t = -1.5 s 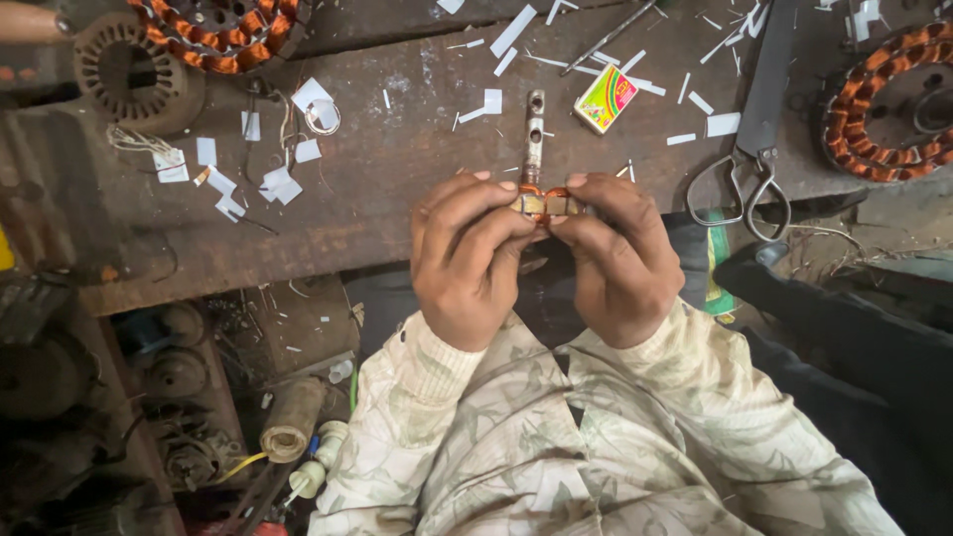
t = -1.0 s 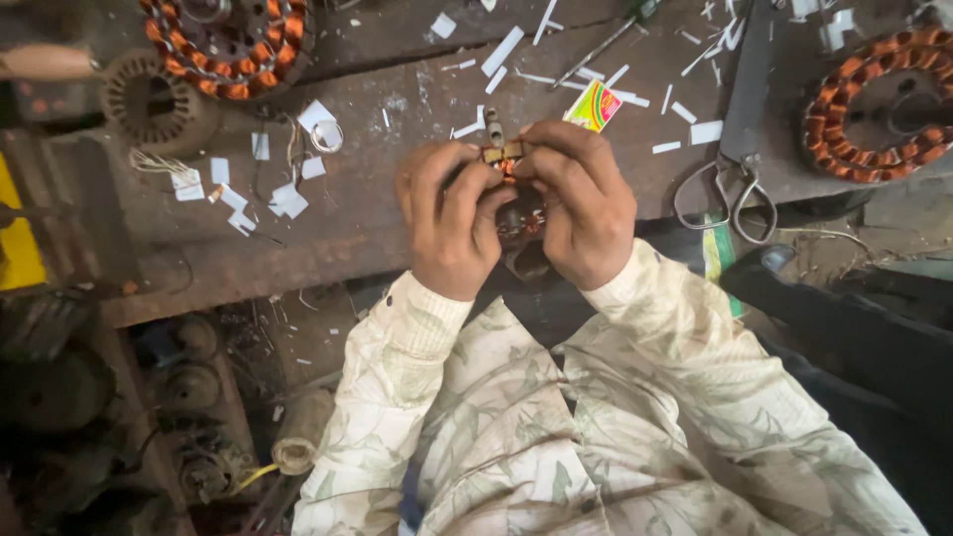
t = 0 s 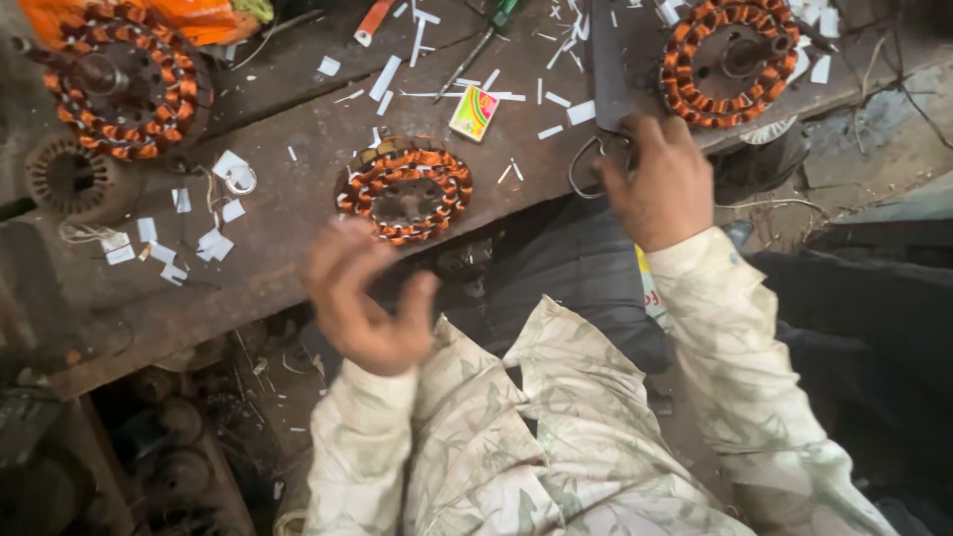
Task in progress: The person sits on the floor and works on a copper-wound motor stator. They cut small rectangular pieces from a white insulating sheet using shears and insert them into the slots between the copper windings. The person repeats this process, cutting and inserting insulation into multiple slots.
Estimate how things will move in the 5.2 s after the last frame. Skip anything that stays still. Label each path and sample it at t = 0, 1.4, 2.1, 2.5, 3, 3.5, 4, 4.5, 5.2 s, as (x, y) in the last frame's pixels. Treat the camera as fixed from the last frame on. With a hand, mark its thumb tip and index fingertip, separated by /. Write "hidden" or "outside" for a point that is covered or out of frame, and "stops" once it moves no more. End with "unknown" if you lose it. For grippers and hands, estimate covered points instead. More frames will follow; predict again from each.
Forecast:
large metal shears: (614, 119) (617, 303) (574, 284) (573, 290) (577, 289) (605, 252) (603, 118) (633, 103) (633, 103)
small white insulation piece: (581, 112) (550, 160) (556, 188) (553, 196) (551, 198) (542, 222) (548, 242) (536, 255) (520, 290)
left hand: (434, 269)/(386, 248) (538, 171)/(537, 154) (539, 192)/(535, 180) (537, 200)/(535, 191) (538, 203)/(534, 194) (537, 224)/(543, 206) (524, 253)/(527, 234) (514, 266)/(518, 251) (518, 298)/(515, 283)
right hand: (601, 165)/(629, 125) (642, 352)/(595, 296) (550, 335)/(553, 277) (551, 338)/(551, 279) (559, 340)/(558, 290) (583, 302)/(603, 248) (580, 155)/(611, 126) (545, 262)/(543, 227) (550, 297)/(557, 286)

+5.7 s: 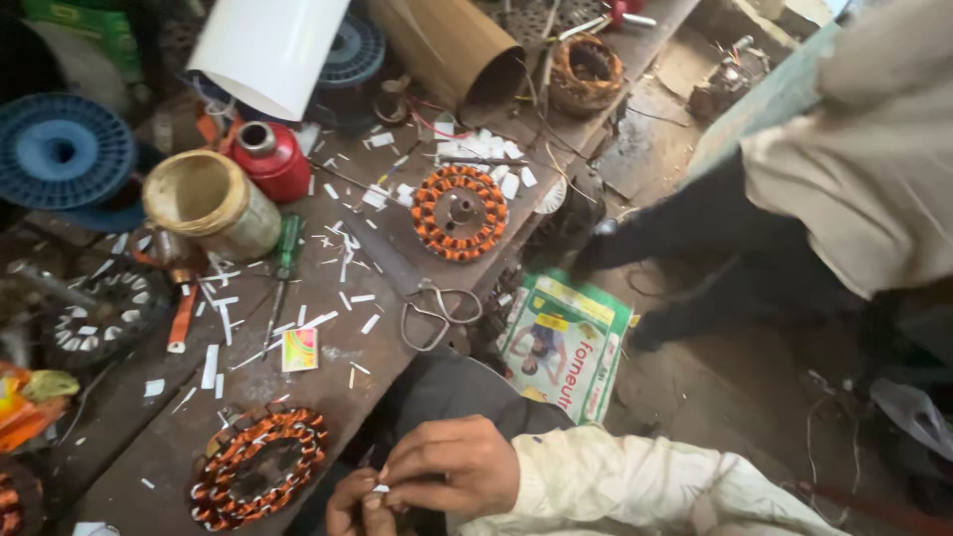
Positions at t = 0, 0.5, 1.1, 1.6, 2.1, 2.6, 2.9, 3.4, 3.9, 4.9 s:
small white insulation piece: (381, 488) (376, 487) (387, 501) (382, 499) (367, 498) (364, 497) (355, 501) (358, 508) (345, 490) (235, 484)
left hand: (375, 498)/(373, 487) (368, 494)/(361, 480) (384, 505)/(374, 504) (375, 501)/(375, 488) (386, 507)/(335, 499) (363, 499)/(362, 495) (338, 506)/(335, 506) (333, 512)/(328, 510) (332, 506)/(326, 502) (274, 495)/(233, 508)
right hand: (402, 496)/(393, 479) (400, 486)/(395, 479) (413, 497)/(405, 487) (400, 504)/(392, 489) (403, 486)/(372, 490) (372, 497)/(354, 500) (375, 495)/(356, 486) (377, 489)/(361, 482) (362, 478)/(349, 473) (255, 474)/(230, 479)

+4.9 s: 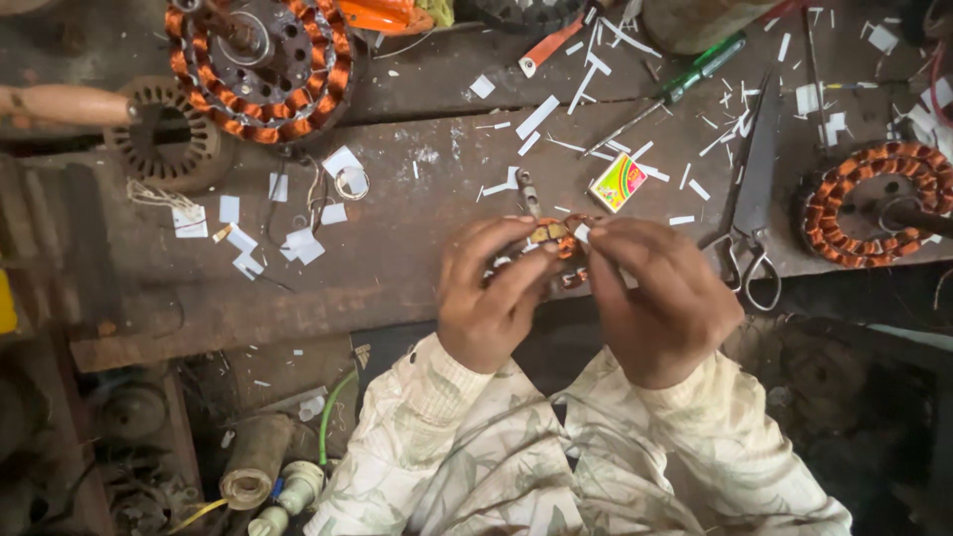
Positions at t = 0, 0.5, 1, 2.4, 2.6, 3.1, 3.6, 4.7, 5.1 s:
small white insulation piece: (582, 232) (569, 259) (574, 265) (573, 279) (575, 279) (573, 276) (569, 275) (577, 255) (575, 247)
left hand: (552, 260)/(548, 243) (532, 274)/(547, 257) (532, 274)/(549, 262) (537, 278)/(552, 279) (539, 277)/(554, 278) (538, 277)/(553, 274) (536, 276)/(553, 274) (544, 278)/(556, 259) (541, 277)/(557, 254)
right hand: (595, 242)/(599, 230) (588, 275)/(583, 271) (590, 275)/(585, 270) (578, 277)/(586, 283) (575, 277)/(588, 281) (574, 274)/(587, 276) (575, 284)/(582, 280) (593, 263)/(593, 247) (585, 256)/(585, 249)

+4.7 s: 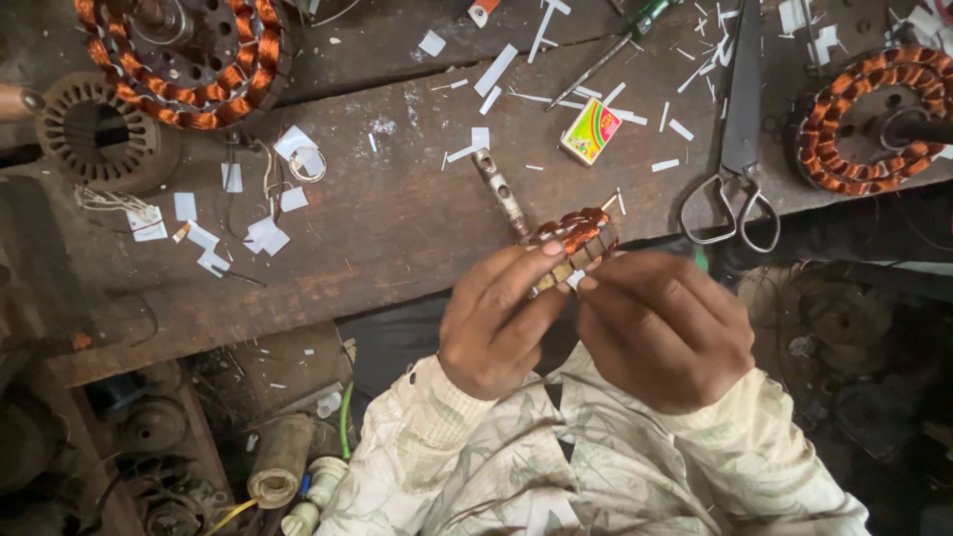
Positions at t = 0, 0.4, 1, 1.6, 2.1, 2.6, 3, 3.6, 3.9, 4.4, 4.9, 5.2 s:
copper-wound stator with metal shaft: (566, 252) (564, 248) (558, 266) (560, 282) (561, 282) (569, 282) (568, 279) (574, 282) (573, 278) (544, 284) (550, 267) (546, 266)
small white insulation piece: (576, 278) (572, 270) (581, 289) (589, 308) (590, 302) (608, 329) (610, 329) (602, 318) (598, 310) hidden hidden hidden
left hand: (543, 298)/(553, 281) (540, 298)/(553, 277) (574, 322)/(516, 289) (587, 314)/(536, 298) (585, 314)/(537, 300) (600, 353)/(596, 320) (600, 355)/(601, 323) (597, 345)/(587, 315) (591, 339)/(583, 302) (571, 338)/(557, 277) (555, 320)/(546, 248) (549, 317)/(551, 265)
right hand: (596, 284)/(593, 271) (586, 278)/(583, 274) (594, 304)/(616, 274) (597, 308)/(623, 288) (594, 308)/(623, 293) (603, 350)/(639, 311) (598, 356)/(640, 315) (597, 337)/(630, 301) (600, 325)/(641, 282) (574, 327)/(596, 290) (652, 330)/(670, 306) (565, 309)/(589, 301)

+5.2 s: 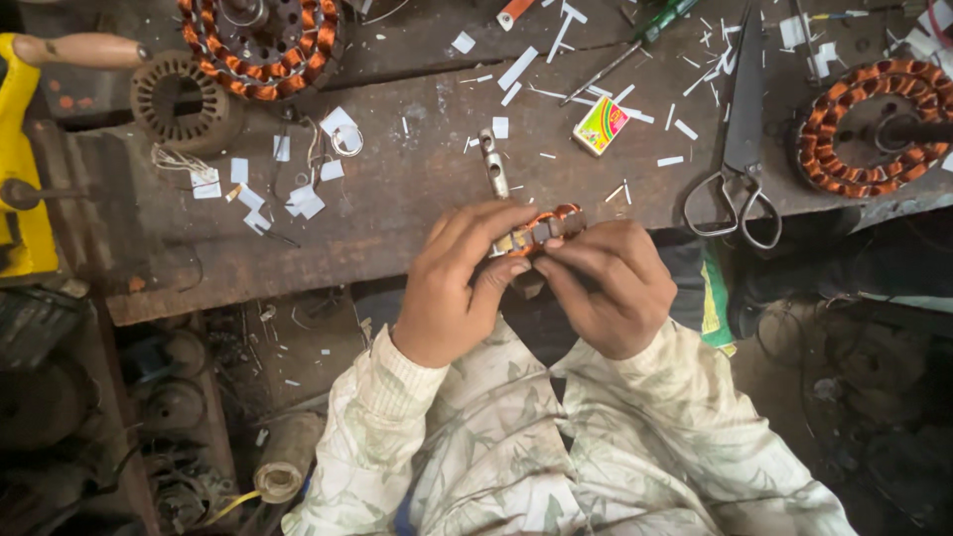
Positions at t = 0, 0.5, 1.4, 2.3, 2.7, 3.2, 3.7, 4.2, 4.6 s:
copper-wound stator with metal shaft: (526, 235) (525, 232) (532, 253) (519, 249) (511, 208) stops
large metal shears: (740, 158) (740, 158) (740, 158) (726, 181) (722, 186) (726, 160) (747, 160) stops
left hand: (524, 262)/(524, 211) (522, 250)/(521, 206) (503, 239)/(509, 212) (504, 252)/(485, 207) (370, 213)/(340, 183) (352, 214)/(329, 195) (332, 210)/(317, 194) (647, 209)/(653, 199) (686, 256)/(711, 204)
right hand: (539, 261)/(558, 246) (543, 254)/(550, 244) (545, 234)/(550, 221) (702, 240)/(741, 214) (697, 229)/(742, 204) (721, 179)/(754, 155) outside (872, 278)/(913, 254) (915, 253)/outside

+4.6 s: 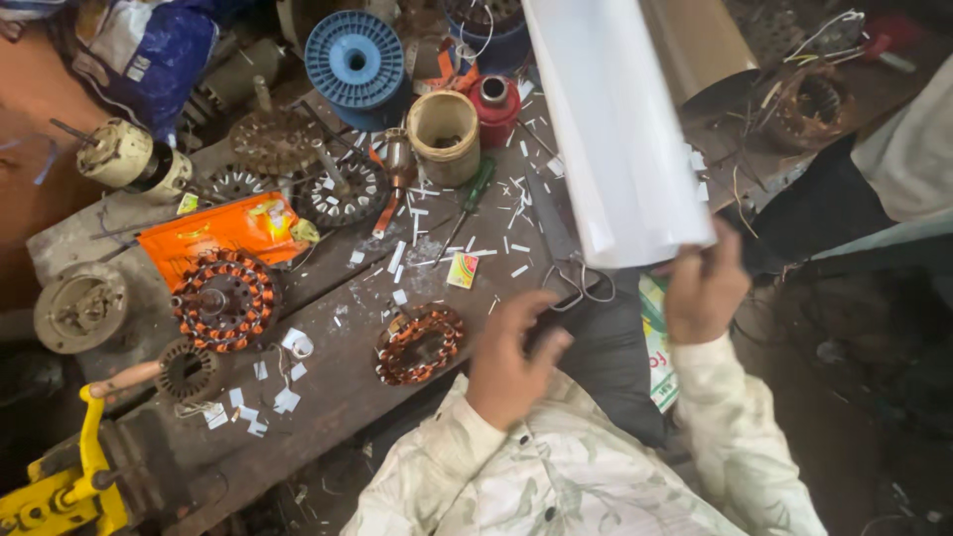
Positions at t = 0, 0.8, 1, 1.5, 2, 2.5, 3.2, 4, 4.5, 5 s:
large metal shears: (561, 250) (561, 250) (561, 263) (560, 291) (574, 284) (601, 355) (567, 312) (548, 270) (542, 245) (544, 304)
large curled white insulating sheet: (618, 119) (776, 224) (607, 166) (527, 129) (553, 131) (561, 146) (539, 156) (519, 153) (512, 163) (493, 162)
left hand: (552, 323)/(544, 286) (540, 281)/(523, 255) (512, 232)/(503, 224) (506, 213)/(510, 193) (534, 237)/(523, 204) (538, 252)/(519, 188) (527, 258)/(511, 194) (526, 263)/(494, 188) (530, 269)/(501, 196) (496, 230)/(472, 179)

